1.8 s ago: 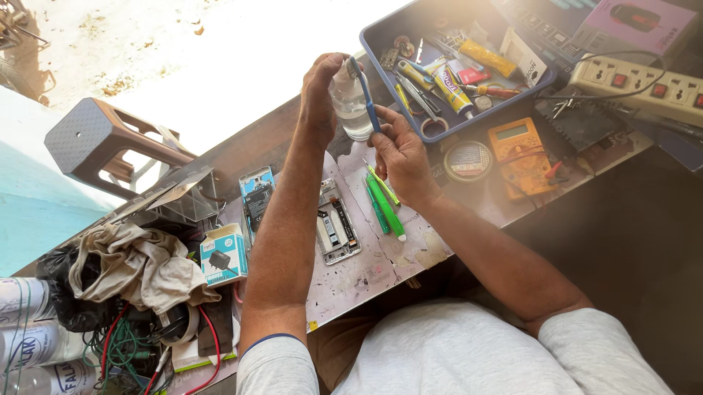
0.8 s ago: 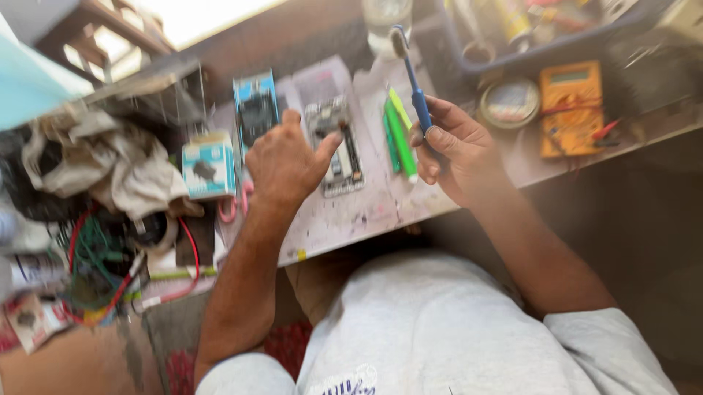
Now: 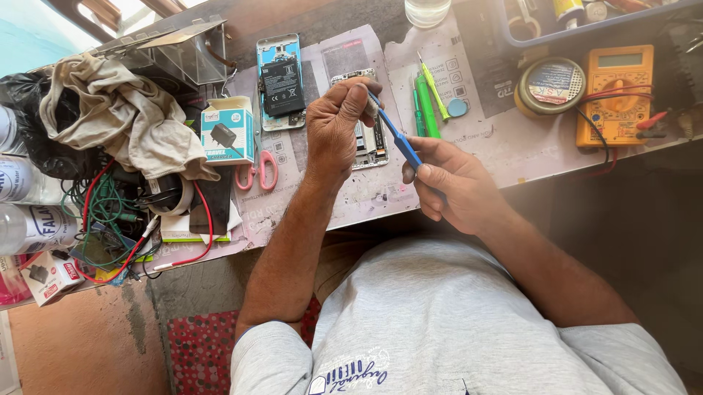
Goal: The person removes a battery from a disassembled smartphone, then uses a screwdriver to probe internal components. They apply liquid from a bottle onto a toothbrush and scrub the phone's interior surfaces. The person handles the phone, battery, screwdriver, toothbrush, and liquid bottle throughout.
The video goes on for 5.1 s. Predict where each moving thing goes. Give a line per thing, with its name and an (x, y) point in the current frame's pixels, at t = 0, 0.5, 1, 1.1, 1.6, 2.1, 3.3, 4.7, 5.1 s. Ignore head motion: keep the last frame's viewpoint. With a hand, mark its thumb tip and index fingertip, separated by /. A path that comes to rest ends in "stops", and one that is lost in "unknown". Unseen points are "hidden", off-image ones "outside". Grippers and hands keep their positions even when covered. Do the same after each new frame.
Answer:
blue toothbrush: (400, 139) (404, 152) (404, 151) (404, 151) (410, 148) (397, 61) outside (441, 100) (442, 87)
small clear bottle of liquid: (427, 9) (427, 9) (427, 9) (427, 9) (427, 9) hidden outside hidden hidden
left hand: (361, 89)/(378, 91) (302, 111)/(360, 92) (289, 146)/(313, 139) (286, 146)/(315, 139) (309, 134)/(330, 138) (369, 107)/(318, 75) outside (380, 126)/(315, 84) (370, 119)/(336, 101)
right hand: (424, 168)/(406, 144) (432, 178)/(406, 153) (433, 181)/(405, 154) (431, 182)/(405, 154) (437, 181)/(415, 151) (403, 92)/(393, 66) (466, 19)/outside (447, 109)/(441, 82) (456, 116)/(445, 89)

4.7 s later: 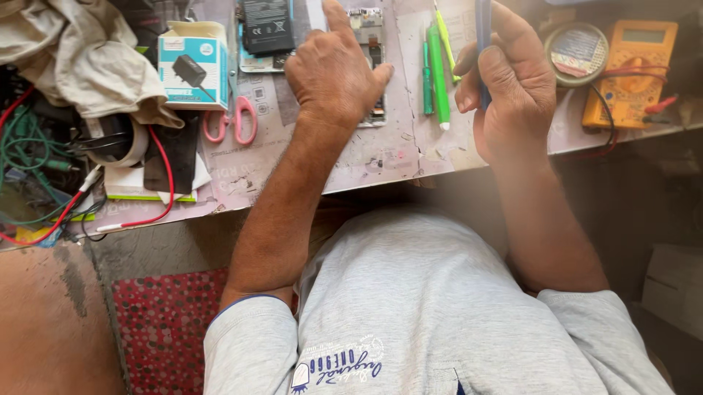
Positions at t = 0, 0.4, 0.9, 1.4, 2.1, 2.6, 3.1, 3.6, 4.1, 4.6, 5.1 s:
blue toothbrush: (483, 38) (486, 22) (432, 36) (420, 39) (426, 40) (422, 42) (418, 36) (418, 32) (451, 9) outside (427, 25)
white smartphone chassis with exposed internals: (357, 68) (369, 54) (381, 67) (381, 60) (380, 59) (382, 57) (383, 55) (382, 58) (384, 64) (381, 66) (383, 70)
left hand: (391, 67)/(319, 3) (381, 58)/(341, 30) (368, 60)/(356, 38) (371, 41)/(368, 39) (374, 35)/(370, 35) (373, 37)/(367, 40) (374, 34)/(371, 37) (375, 35)/(371, 38) (384, 48)/(361, 19) (382, 89)/(347, 14) (398, 100)/(354, 33)
right hand: (489, 51)/(487, 15) (498, 61)/(488, 25) (445, 60)/(444, 34) (439, 60)/(438, 37) (441, 59)/(439, 38) (442, 64)/(439, 44) (439, 55)/(435, 38) (436, 51)/(432, 33) (469, 35)/(469, 6) (432, 25)/(432, 1) (431, 47)/(442, 29)

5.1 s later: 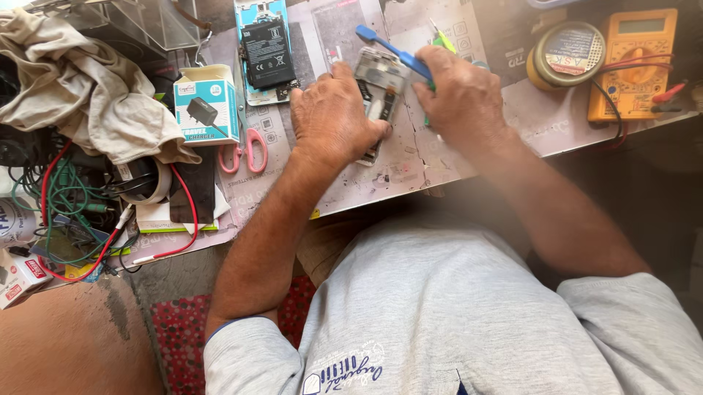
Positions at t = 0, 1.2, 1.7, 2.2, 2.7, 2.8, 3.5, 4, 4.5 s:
blue toothbrush: (409, 59) (457, 15) (414, 44) (412, 47) (420, 38) (432, 32) (427, 57) (414, 52) (412, 52)
white smartphone chassis with exposed internals: (371, 105) (375, 71) (371, 52) (378, 60) (373, 71) (376, 65) stops
left hand: (389, 132)/(340, 73) (362, 62)/(370, 36) (351, 65)/(350, 33) (354, 76)/(340, 43) (358, 70)/(350, 54) (360, 66)/(358, 56) (358, 62)/(359, 57) (355, 60)/(351, 61) (356, 60)/(346, 63)
right hand: (415, 79)/(424, 61) (448, 34)/(448, 9) (433, 56)/(422, 37) (430, 59)/(420, 39) (435, 51)/(431, 27) (448, 48)/(446, 22) (447, 69)/(439, 48) (436, 62)/(430, 45) (431, 64)/(433, 47)

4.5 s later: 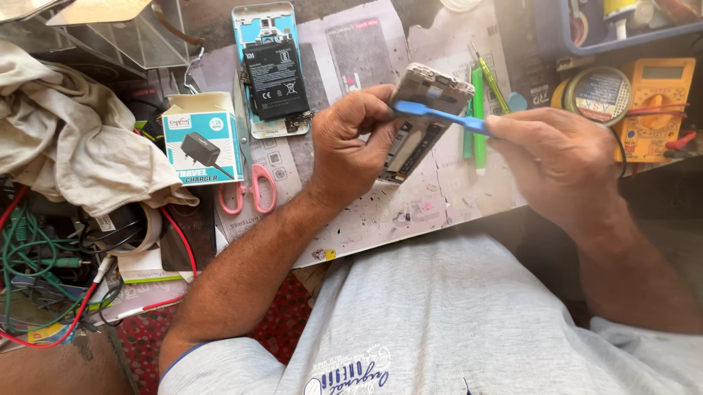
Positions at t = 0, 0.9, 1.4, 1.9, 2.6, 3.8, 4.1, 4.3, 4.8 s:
blue toothbrush: (467, 122) (485, 115) (494, 116) (443, 121) (476, 114) (470, 114) (464, 115) (467, 116) (456, 116)
white smartphone chassis with exposed internals: (418, 123) (411, 118) (396, 109) (407, 117) (405, 117) (412, 115) (415, 115) (411, 117) (406, 112)
left hand: (397, 117)/(387, 121) (394, 107)/(378, 108) (379, 103)/(387, 105) (387, 114)/(368, 94) (388, 112)/(385, 110) stops
right hand: (485, 135)/(493, 124) (506, 132)/(504, 118) (509, 129)/(517, 115) (464, 132)/(468, 116) (495, 129)/(503, 115) (479, 130)/(485, 114) (482, 131)/(488, 115) (472, 128)/(477, 113) (477, 134)/(479, 117)

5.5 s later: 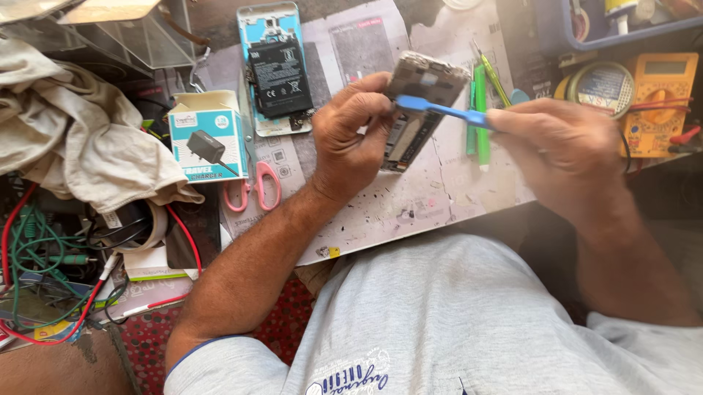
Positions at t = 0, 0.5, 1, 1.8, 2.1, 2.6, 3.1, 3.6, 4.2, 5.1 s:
blue toothbrush: (468, 115) (474, 114) (473, 115) (460, 113) (467, 111) (466, 115) (475, 108) (480, 113) (507, 109) (483, 127)
white smartphone chassis with exposed internals: (416, 111) (418, 111) (419, 113) (414, 112) (414, 112) (415, 114) (419, 114) (420, 115) (407, 107) (395, 117)
left hand: (396, 108)/(392, 114) (395, 107)/(392, 112) (396, 107)/(387, 114) (397, 108)/(385, 115) (397, 107)/(383, 115) (397, 108)/(384, 118) (400, 110)/(386, 119) (400, 109)/(386, 118) (394, 109)/(403, 107) (417, 118)/(407, 118)
right hand: (488, 131)/(494, 115) (489, 129)/(493, 114) (486, 130)/(491, 116) (483, 132)/(487, 114) (488, 130)/(490, 115) (486, 132)/(489, 116) (488, 129)/(491, 112) (495, 128)/(496, 113) (527, 123)/(535, 109) (500, 145)/(505, 129)

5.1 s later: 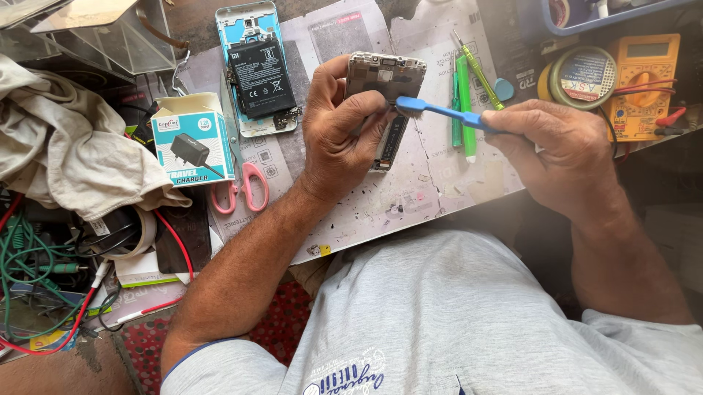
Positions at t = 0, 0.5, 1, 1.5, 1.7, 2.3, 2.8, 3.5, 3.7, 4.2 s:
blue toothbrush: (467, 117) (472, 116) (470, 118) (466, 115) (463, 119) (483, 121) (475, 116) (511, 106) (501, 105) (485, 117)
left hand: (400, 112)/(390, 112) (403, 116)/(406, 111) (409, 117)/(403, 115) (409, 117)/(385, 106) (411, 120)/(383, 106) (412, 121)/(377, 105) (413, 121)/(382, 106) (407, 120)/(408, 114) (408, 121)/(409, 117) (408, 122)/(404, 121)
right hand: (485, 135)/(489, 119) (496, 132)/(498, 118) (495, 136)/(497, 121) (491, 129)/(491, 115) (493, 131)/(494, 116) (508, 130)/(506, 117) (498, 126)/(497, 112) (537, 117)/(545, 100) (520, 118)/(524, 104) (503, 128)/(502, 114)

